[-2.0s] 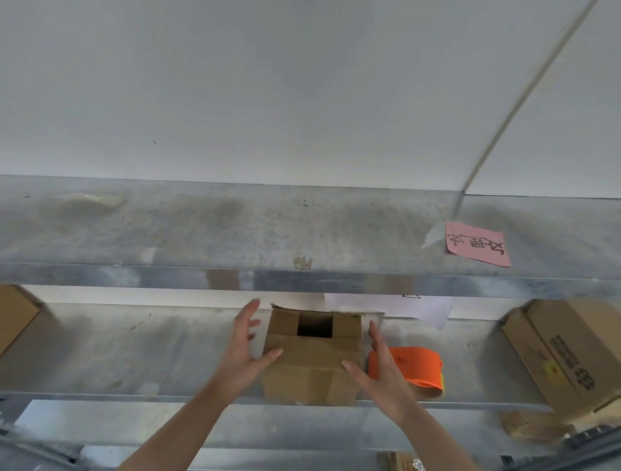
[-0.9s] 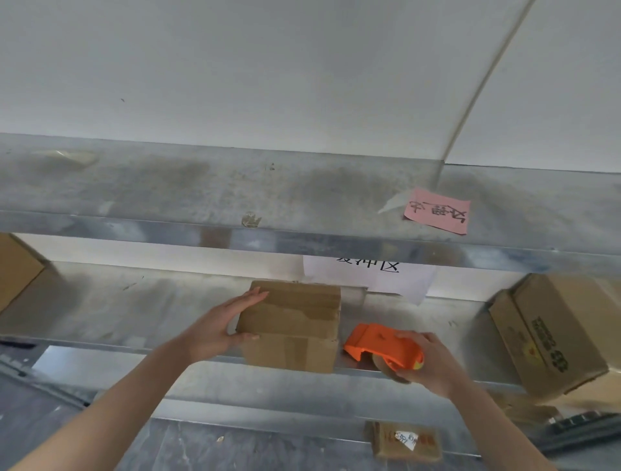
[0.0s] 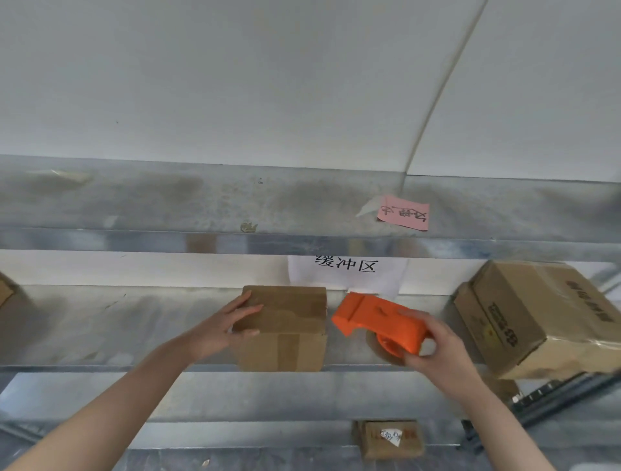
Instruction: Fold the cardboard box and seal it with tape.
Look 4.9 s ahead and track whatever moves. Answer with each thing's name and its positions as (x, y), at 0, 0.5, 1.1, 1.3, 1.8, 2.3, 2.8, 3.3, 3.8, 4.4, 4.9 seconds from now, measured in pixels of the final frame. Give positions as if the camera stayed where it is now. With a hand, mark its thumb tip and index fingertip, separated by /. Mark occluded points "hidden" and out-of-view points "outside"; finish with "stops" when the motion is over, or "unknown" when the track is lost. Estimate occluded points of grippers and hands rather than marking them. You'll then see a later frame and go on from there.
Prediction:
small brown cardboard box: (282, 328) (269, 335) (269, 335) (269, 335) (269, 335) (277, 323) (280, 327) (278, 319) (288, 315) stops
orange tape dispenser: (381, 324) (252, 281) (241, 287) (253, 286) (312, 284) (316, 287) (321, 289) (326, 291) (382, 299) (379, 307) (360, 317)
left hand: (259, 331)/(267, 308) (206, 260)/(247, 286) (232, 297)/(242, 293) (224, 292)/(231, 299) (218, 287)/(218, 299) (237, 306)/(240, 308) (238, 328)/(221, 303) (264, 319)/(261, 277) stops
right hand: (404, 361)/(401, 315) (299, 316)/(295, 273) (290, 317)/(281, 274) (300, 319)/(287, 275) (351, 313)/(332, 274) (353, 316)/(335, 279) (349, 318)/(338, 280) (356, 319)/(342, 282) (406, 327)/(393, 287) (400, 328)/(383, 295) (375, 333)/(352, 306)

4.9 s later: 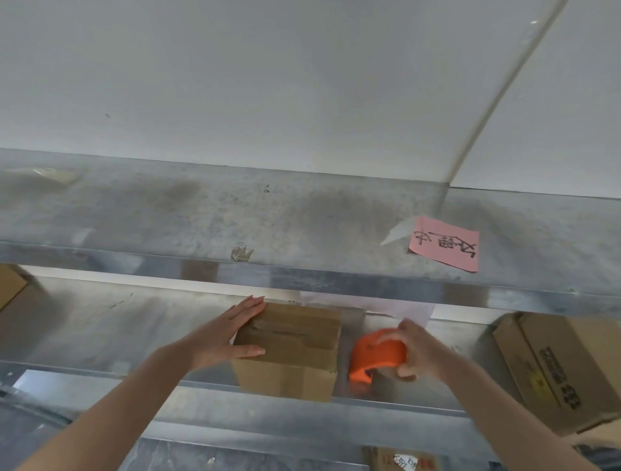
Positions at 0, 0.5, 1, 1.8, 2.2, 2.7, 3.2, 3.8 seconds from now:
small brown cardboard box: (288, 350) (285, 346) (268, 342) (262, 342) (293, 350) (301, 353) (284, 403) (284, 403)
orange tape dispenser: (377, 354) (374, 365) (367, 370) (362, 366) (380, 369) (413, 378) (305, 350) (268, 347)
left hand: (266, 350)/(269, 300) (262, 343)/(278, 322) (250, 343)/(239, 303) (252, 370)/(260, 329) (279, 383)/(281, 336) (289, 373)/(291, 336) (262, 309)/(292, 325) (277, 359)/(283, 358)
right hand: (395, 373)/(369, 338) (396, 394)/(378, 351) (288, 378)/(320, 329) (365, 383)/(381, 330) (390, 398)/(392, 351) (433, 411)/(422, 357) (340, 383)/(344, 313) (319, 374)/(311, 314)

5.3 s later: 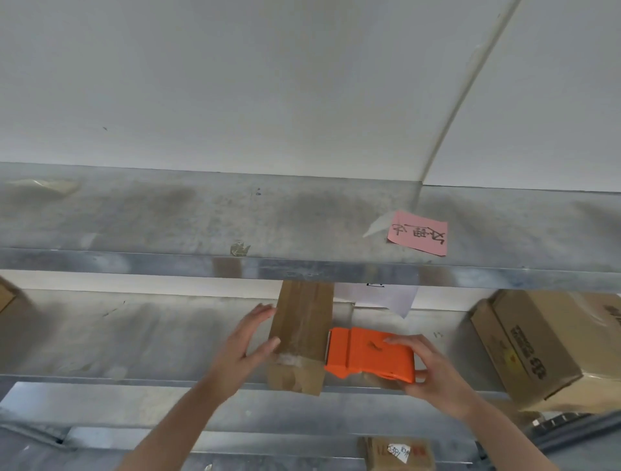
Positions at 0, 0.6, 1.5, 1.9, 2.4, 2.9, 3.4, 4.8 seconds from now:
small brown cardboard box: (301, 336) (307, 335) (309, 335) (312, 333) (311, 333) (307, 334) (299, 332) (250, 354)
orange tape dispenser: (371, 354) (394, 359) (380, 358) (372, 360) (379, 368) stops
left hand: (279, 337)/(277, 307) (295, 368)/(300, 325) (301, 373)/(299, 324) (310, 367)/(300, 325) (305, 356)/(298, 325) (302, 357)/(297, 316) (277, 361)/(294, 330) (243, 380)/(236, 332)
right hand: (396, 386)/(386, 342) (428, 389)/(410, 342) (406, 383)/(384, 342) (401, 387)/(379, 348) (391, 391)/(378, 359) (314, 373)/(315, 328) (327, 368)/(316, 345) (302, 359)/(317, 321)

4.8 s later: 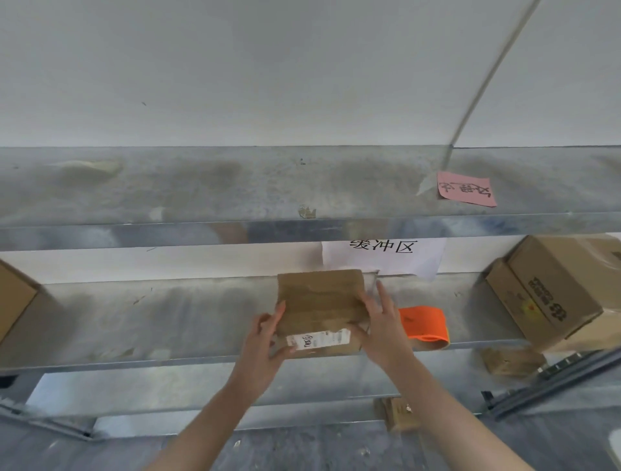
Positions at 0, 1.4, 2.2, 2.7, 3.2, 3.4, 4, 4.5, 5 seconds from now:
small brown cardboard box: (321, 311) (384, 300) (424, 309) (380, 347) stops
orange tape dispenser: (421, 326) (419, 324) (450, 305) (366, 315) (373, 312) (376, 309) (387, 326) (386, 320) (396, 316)
left hand: (296, 345)/(284, 301) (324, 332)/(330, 303) (340, 299)/(341, 292) (307, 306)/(321, 314) (319, 334)/(324, 324) (340, 336)/(343, 329) (308, 289)/(330, 324) (328, 313)/(335, 320) (316, 327)/(312, 334)
right hand: (349, 321)/(358, 285) (426, 348)/(418, 309) (458, 332)/(447, 284) (385, 337)/(372, 286) (388, 309)/(380, 305) (390, 306)/(381, 312) (398, 324)/(391, 296) (394, 332)/(390, 291) (404, 344)/(398, 299)

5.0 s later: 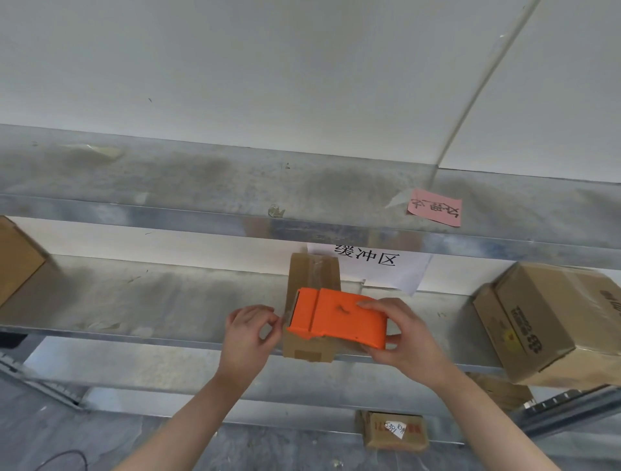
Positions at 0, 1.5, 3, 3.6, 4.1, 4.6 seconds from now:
small brown cardboard box: (311, 284) (321, 300) (328, 299) (322, 300) stops
orange tape dispenser: (338, 317) (419, 322) (378, 336) stops
left hand: (280, 323)/(277, 330) (318, 328)/(317, 296) (321, 326)/(321, 290) (304, 321)/(313, 300) (306, 317)/(311, 298) (317, 324)/(309, 281)
right hand: (360, 350)/(359, 305) (446, 350)/(432, 309) (357, 332)/(342, 300) (345, 325)/(339, 312) (338, 322)/(337, 310) (346, 342)/(365, 297)

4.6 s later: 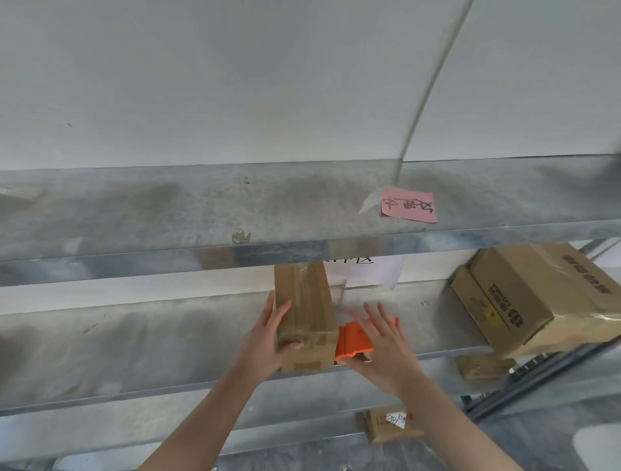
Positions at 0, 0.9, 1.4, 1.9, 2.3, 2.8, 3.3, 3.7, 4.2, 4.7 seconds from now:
small brown cardboard box: (306, 316) (315, 351) (443, 325) (456, 310) (460, 304) (452, 308) (453, 297) (453, 297) (453, 297) hidden
left hand: (305, 342)/(289, 298) (307, 422)/(312, 347) (512, 383)/(487, 308) (534, 342)/(499, 288) (527, 328)/(494, 281) (506, 334)/(481, 288) (520, 351)/(489, 299) (414, 421)/(388, 354) outside outside
right hand: (338, 357)/(351, 305) (457, 414)/(462, 355) (612, 402)/(607, 340) (589, 344)/(588, 291) (543, 324)/(539, 281) (537, 326)/(527, 291) (564, 346)/(551, 303) (491, 423)/(463, 355) outside/(86, 428) outside

